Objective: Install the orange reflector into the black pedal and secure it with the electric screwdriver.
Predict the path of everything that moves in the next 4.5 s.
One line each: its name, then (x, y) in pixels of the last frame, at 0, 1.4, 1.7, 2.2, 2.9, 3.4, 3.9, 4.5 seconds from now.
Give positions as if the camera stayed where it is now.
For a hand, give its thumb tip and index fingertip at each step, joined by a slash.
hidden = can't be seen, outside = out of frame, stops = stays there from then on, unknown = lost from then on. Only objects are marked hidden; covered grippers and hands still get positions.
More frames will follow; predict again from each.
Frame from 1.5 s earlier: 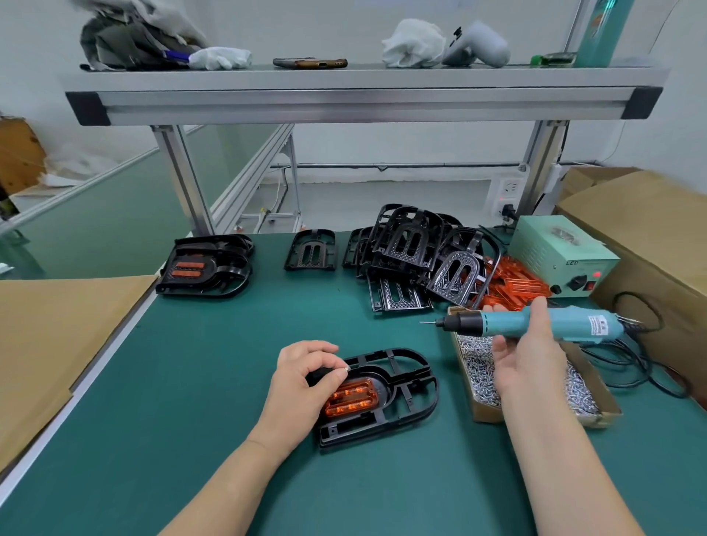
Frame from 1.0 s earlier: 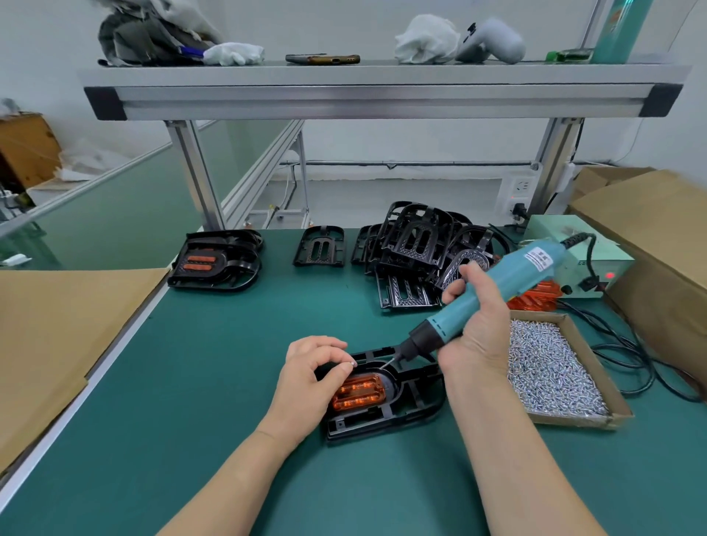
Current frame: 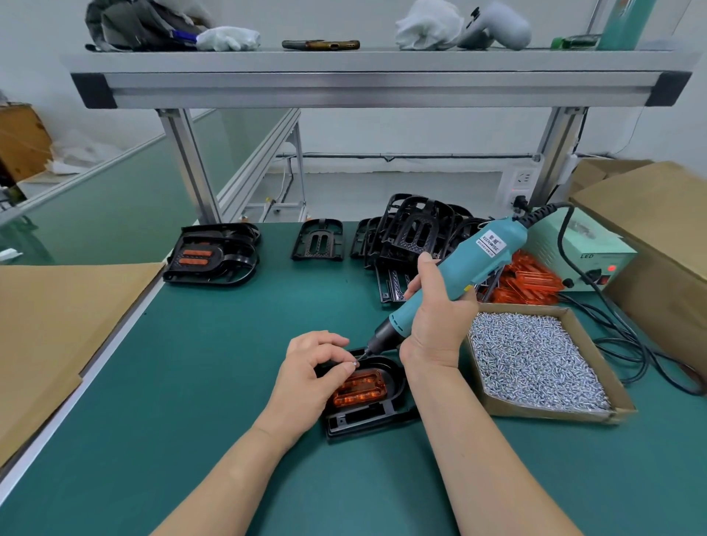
teal electric screwdriver: (447, 283) (459, 273) (455, 277) (449, 275) (435, 274) (435, 273) (440, 279) (496, 273)
left hand: (351, 364)/(356, 369) (389, 407)/(370, 342) (392, 410)/(368, 336) (392, 411)/(369, 337) (392, 411)/(368, 337) (393, 421)/(368, 334) stops
right hand: (422, 255)/(432, 266) (421, 255)/(432, 266) (416, 260)/(427, 273) (410, 258)/(420, 269) (399, 261)/(409, 270) (399, 264)/(409, 277) (404, 266)/(414, 279) (488, 236)/(481, 254)

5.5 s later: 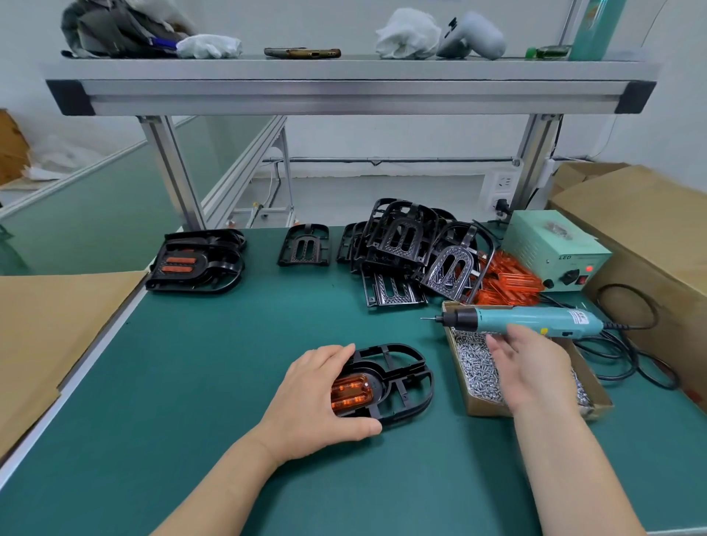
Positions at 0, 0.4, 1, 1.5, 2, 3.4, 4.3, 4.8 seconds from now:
teal electric screwdriver: (521, 322) (521, 324) (521, 324) (521, 324) (521, 324) (524, 329) (426, 288) (417, 289)
left hand: (376, 423)/(355, 339) (378, 419)/(354, 338) (361, 381)/(352, 338) (341, 368)/(331, 344) (331, 357)/(322, 349) (325, 357)/(325, 366) (315, 351)/(317, 361) (314, 352)/(317, 363)
right hand: (501, 331)/(497, 327) (471, 356)/(468, 338) (469, 358)/(468, 362) (388, 327)/(387, 339) (338, 344)/(342, 360) (528, 300)/(522, 315) (404, 260)/(417, 269) (397, 260)/(409, 268)

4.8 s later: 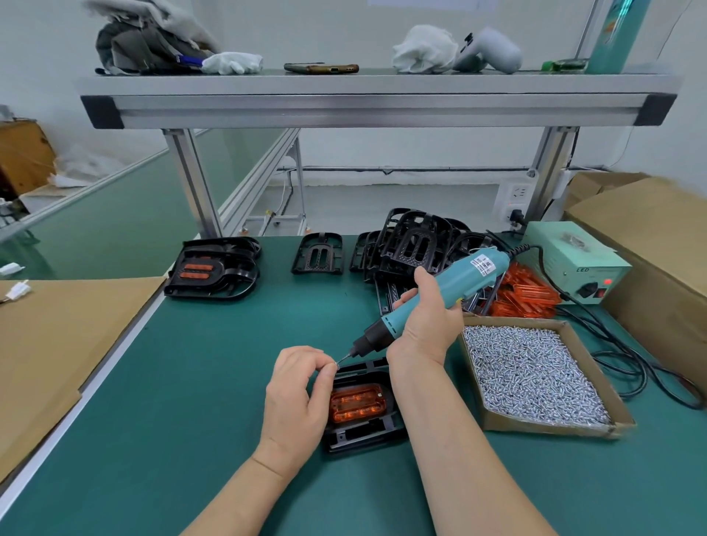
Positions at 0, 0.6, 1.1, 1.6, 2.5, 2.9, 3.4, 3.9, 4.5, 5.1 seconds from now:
teal electric screwdriver: (433, 301) (427, 288) (420, 285) (377, 293) (356, 294) (365, 295) (521, 317) (556, 365) (552, 373) (552, 373)
black pedal with orange reflector: (379, 402) (379, 402) (379, 402) (380, 404) (379, 403) (379, 404) (379, 403) (379, 401) (359, 383) (331, 333)
left hand: (328, 361)/(332, 372) (336, 368)/(334, 377) (340, 393)/(326, 348) (360, 458)/(307, 338) (358, 452)/(307, 338) (359, 452)/(310, 339) (358, 453)/(310, 340) (358, 451)/(312, 339) (343, 433)/(300, 331) (315, 381)/(276, 325)
right hand: (412, 271)/(424, 279) (402, 263)/(413, 276) (392, 262)/(406, 274) (342, 273)/(356, 290) (317, 288)/(335, 304) (328, 288)/(342, 304) (531, 282)/(515, 296) (548, 341)/(552, 347) (542, 380)/(548, 380) (462, 400)/(464, 384)

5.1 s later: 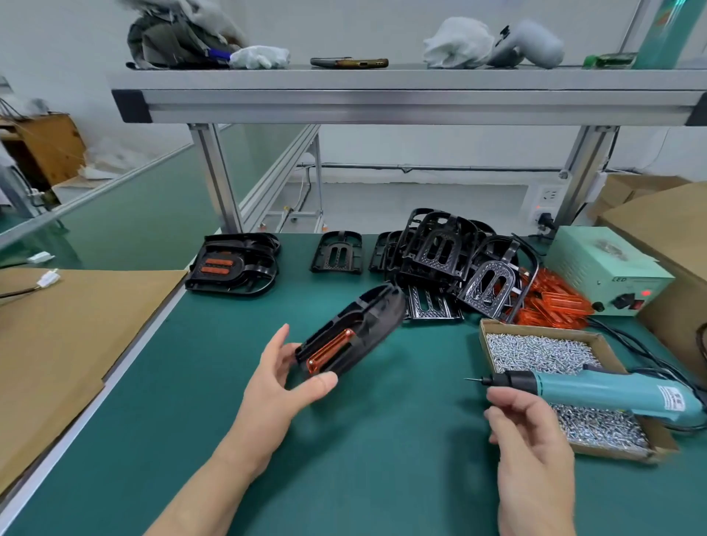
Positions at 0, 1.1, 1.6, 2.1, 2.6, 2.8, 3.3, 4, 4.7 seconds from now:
black pedal with orange reflector: (350, 335) (352, 311) (284, 283) (226, 276) (219, 280) stops
black pedal frame: (337, 252) (337, 252) (337, 252) (337, 252) (337, 252) (337, 252) (337, 252) (340, 253) (334, 309)
left hand: (334, 384)/(294, 324) (329, 348)/(332, 355) (253, 315)/(252, 315) (181, 311)/(180, 304) (200, 297)/(201, 297) (210, 296)/(205, 298) (287, 283)/(293, 283) (310, 290)/(317, 285) (307, 345)/(314, 348)
right hand: (485, 411)/(488, 395) (382, 323)/(371, 330) (358, 340)/(356, 325) (357, 347)/(347, 332) (356, 347)/(347, 332) (356, 348)/(346, 332) (355, 350)/(347, 334) (357, 348)/(349, 335) (367, 342)/(360, 331)

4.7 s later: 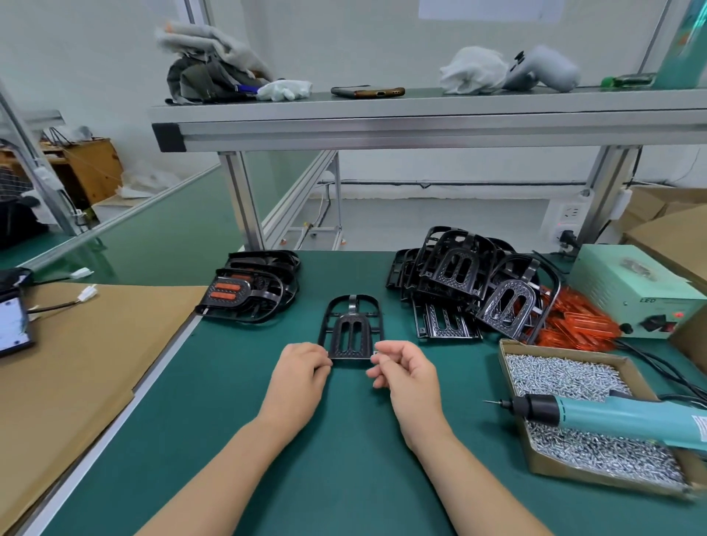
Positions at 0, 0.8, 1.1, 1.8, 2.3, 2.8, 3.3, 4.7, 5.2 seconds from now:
black pedal frame: (351, 328) (377, 360) (368, 362) (367, 372) (386, 392) (389, 401) (389, 399) (405, 420) (413, 436)
orange reflector: hidden hidden hidden hidden hidden hidden hidden (538, 309) (460, 333)
left hand: (324, 363)/(331, 366) (318, 395)/(327, 402) (307, 387)/(308, 396) (325, 383)/(327, 373) (378, 419)/(348, 348) (383, 435)/(355, 352) (384, 437)/(355, 353) (381, 427)/(375, 373) (385, 433)/(382, 370)
right hand: (384, 362)/(377, 351) (423, 358)/(430, 328) (419, 353)/(422, 333) (398, 370)/(385, 349) (392, 377)/(390, 361) (537, 307)/(538, 289) (588, 323)/(575, 305) (529, 325)/(539, 287) (459, 356)/(466, 300)

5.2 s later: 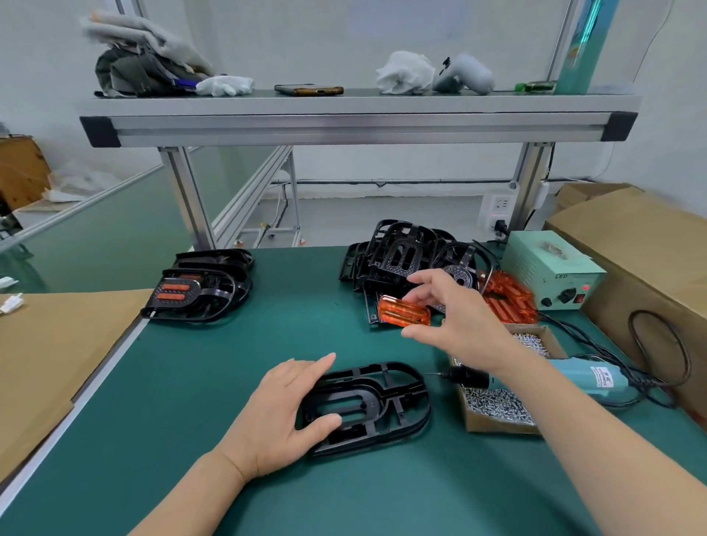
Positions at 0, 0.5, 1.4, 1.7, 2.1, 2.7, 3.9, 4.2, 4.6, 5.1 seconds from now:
orange reflector: (403, 313) (363, 350) (306, 367) (286, 372) (305, 392) (324, 380) (343, 410) stops
left hand: (338, 410)/(334, 353) (334, 406)/(324, 347) (293, 367)/(291, 383) (275, 361)/(271, 380) (294, 371)/(289, 393) (277, 367)/(294, 385) (303, 387)/(316, 376) (329, 405)/(328, 372) (329, 407)/(327, 374) (323, 392)/(319, 367)
right hand: (402, 333)/(407, 283) (365, 370)/(366, 307) (297, 378)/(308, 346) (287, 402)/(289, 364) (318, 387)/(284, 360) (323, 392)/(326, 366) (342, 420)/(338, 390) (342, 414)/(341, 392) (359, 391)/(362, 395) (470, 341)/(458, 340)

